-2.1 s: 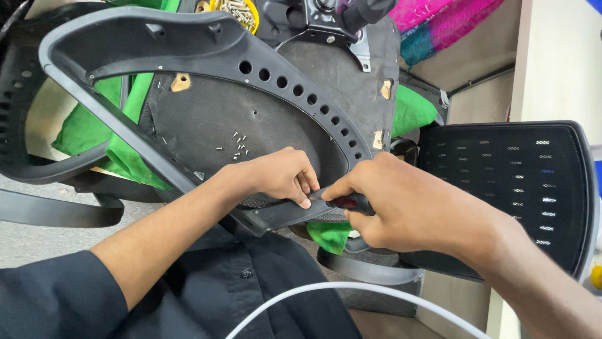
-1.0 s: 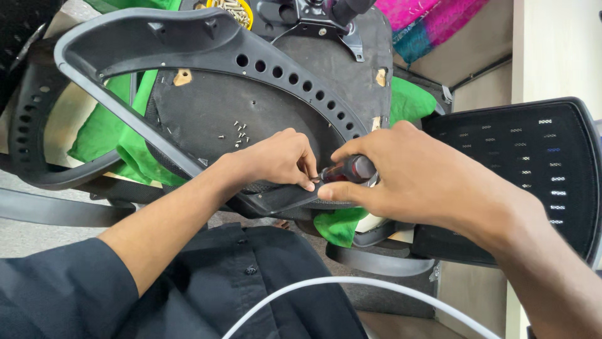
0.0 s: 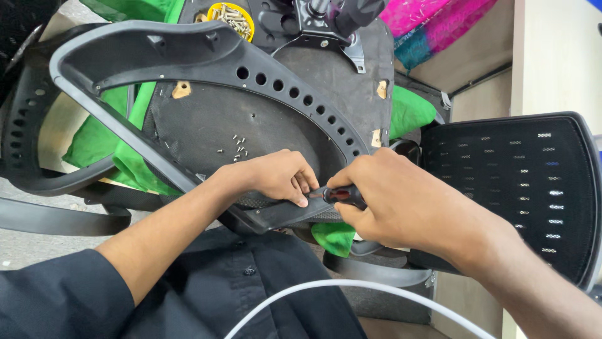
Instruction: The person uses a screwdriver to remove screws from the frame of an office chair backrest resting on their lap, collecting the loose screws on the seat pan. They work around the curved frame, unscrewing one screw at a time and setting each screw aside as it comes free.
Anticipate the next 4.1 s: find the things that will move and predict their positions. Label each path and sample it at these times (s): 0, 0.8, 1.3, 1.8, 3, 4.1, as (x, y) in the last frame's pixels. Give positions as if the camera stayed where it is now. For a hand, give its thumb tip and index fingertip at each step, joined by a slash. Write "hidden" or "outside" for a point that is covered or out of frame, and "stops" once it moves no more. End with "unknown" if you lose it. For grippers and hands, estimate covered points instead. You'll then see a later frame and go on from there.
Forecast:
black and red screwdriver: (340, 195) (333, 192) (361, 176) (345, 183) (354, 180) (345, 187)
left hand: (301, 204)/(314, 187) (308, 202)/(306, 190) (310, 200)/(309, 188) (309, 203)/(309, 191) (315, 202)/(310, 191) (315, 206)/(312, 193)
right hand: (344, 209)/(333, 190) (365, 210)/(327, 199) (323, 181)/(350, 152) (341, 191)/(346, 172) (322, 189)/(325, 163) (345, 199)/(339, 180)

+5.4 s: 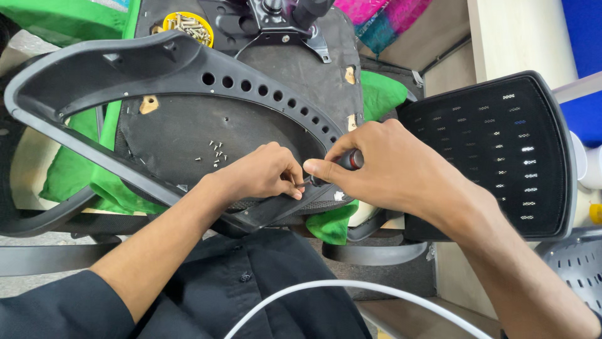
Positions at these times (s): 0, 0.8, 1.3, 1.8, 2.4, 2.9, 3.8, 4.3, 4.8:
black and red screwdriver: (342, 163) (317, 173) (316, 176) (322, 186) (331, 180) (341, 173) (321, 181) (318, 187) (316, 169)
left hand: (297, 196)/(301, 187) (293, 202)/(296, 192) (292, 204)/(293, 192) (295, 201)/(293, 191) (299, 198)/(302, 188) (298, 201)/(301, 189) (295, 210)/(297, 181) stops
right hand: (320, 173)/(344, 169) (310, 181)/(312, 165) (306, 188)/(301, 176) (332, 193)/(302, 190) (303, 206)/(308, 158) (317, 188)/(342, 179) (323, 198)/(312, 175) (344, 188)/(299, 189) (308, 170)/(312, 170)

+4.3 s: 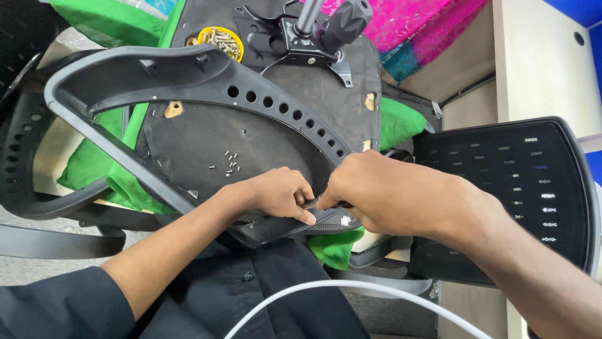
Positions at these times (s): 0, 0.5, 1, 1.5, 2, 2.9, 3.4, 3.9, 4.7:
black and red screwdriver: (337, 204) (336, 187) (343, 187) (339, 199) (340, 201) (333, 203) (346, 182) (338, 185) (316, 194)
left hand: (309, 224)/(308, 201) (311, 222)/(305, 201) (310, 221)/(303, 201) (308, 220)/(304, 201) (307, 219)/(303, 200) (314, 212)/(315, 206) (311, 206)/(311, 199) (309, 208)/(313, 202) (312, 212)/(312, 202)
right hand: (362, 208)/(318, 204) (329, 186)/(331, 187) (331, 197)/(337, 186) (331, 210)/(329, 195) (339, 215)/(326, 192) (345, 216)/(312, 196) (326, 196)/(347, 198) (326, 195)/(329, 178) (342, 187)/(325, 193)

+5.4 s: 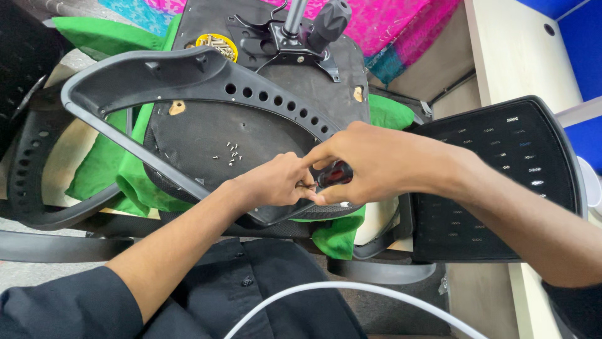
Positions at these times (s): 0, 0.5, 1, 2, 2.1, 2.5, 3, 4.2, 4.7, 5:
black and red screwdriver: (332, 175) (339, 169) (331, 177) (314, 187) (309, 186) (315, 184) (326, 180) (319, 181) (329, 175) (322, 180)
left hand: (318, 200)/(311, 190) (316, 197)/(313, 189) (293, 207)/(305, 176) (294, 209)/(303, 190) (294, 207)/(303, 190) stops
right hand: (329, 200)/(308, 169) (322, 181)/(347, 177) (332, 189)/(338, 174) (340, 181)/(336, 182) (332, 182)/(332, 180) (312, 207)/(307, 172) (325, 193)/(334, 177) (319, 170)/(310, 172) (323, 185)/(317, 169) (320, 190)/(326, 179)

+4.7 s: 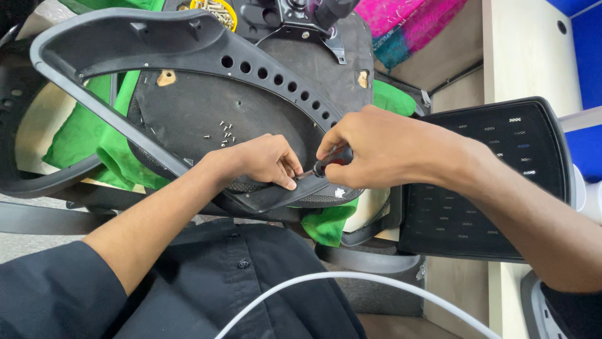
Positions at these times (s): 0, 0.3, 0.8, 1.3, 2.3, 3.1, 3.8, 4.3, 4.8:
black and red screwdriver: (332, 161) (323, 166) (326, 166) (337, 148) (326, 159) (325, 163) (338, 154) (289, 140) (311, 121)
left hand: (289, 188)/(298, 173) (288, 188)/(297, 173) (287, 189)/(296, 174) (291, 189)/(301, 173) (289, 191)/(296, 178) (292, 187)/(298, 176) (218, 138)/(223, 125) (77, 78)/outside (96, 98)/(104, 102)
right hand: (326, 172)/(318, 154) (321, 177)/(327, 166) (340, 175)/(315, 161) (304, 169)/(330, 128) (323, 167)/(325, 147) (358, 166)/(328, 165) (333, 171)/(339, 147) (271, 147)/(286, 124) (295, 123)/(311, 108)

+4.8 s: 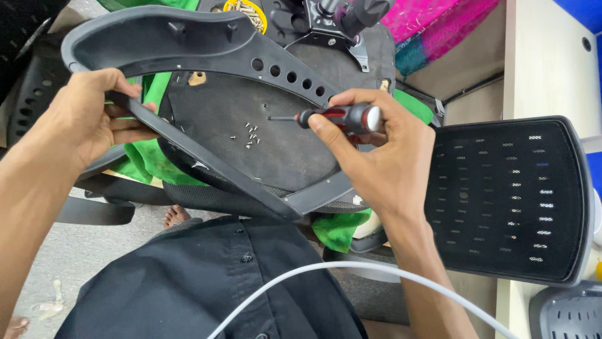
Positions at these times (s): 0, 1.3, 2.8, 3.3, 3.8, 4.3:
black and red screwdriver: (333, 118) (329, 92) (317, 87) (320, 95) (333, 87) (314, 96)
curved black plastic chair frame with holes: (239, 61) (261, 105) (281, 94) (280, 94) (283, 90) (284, 89)
left hand: (125, 87)/(131, 91) (245, 125)/(248, 110) (294, 121)/(294, 113) (298, 123)/(294, 110) stops
right hand: (317, 119)/(334, 105) (315, 91)/(331, 79) (316, 91)/(322, 95) (348, 100)/(306, 89) (315, 99)/(325, 92) (318, 95)/(321, 88)

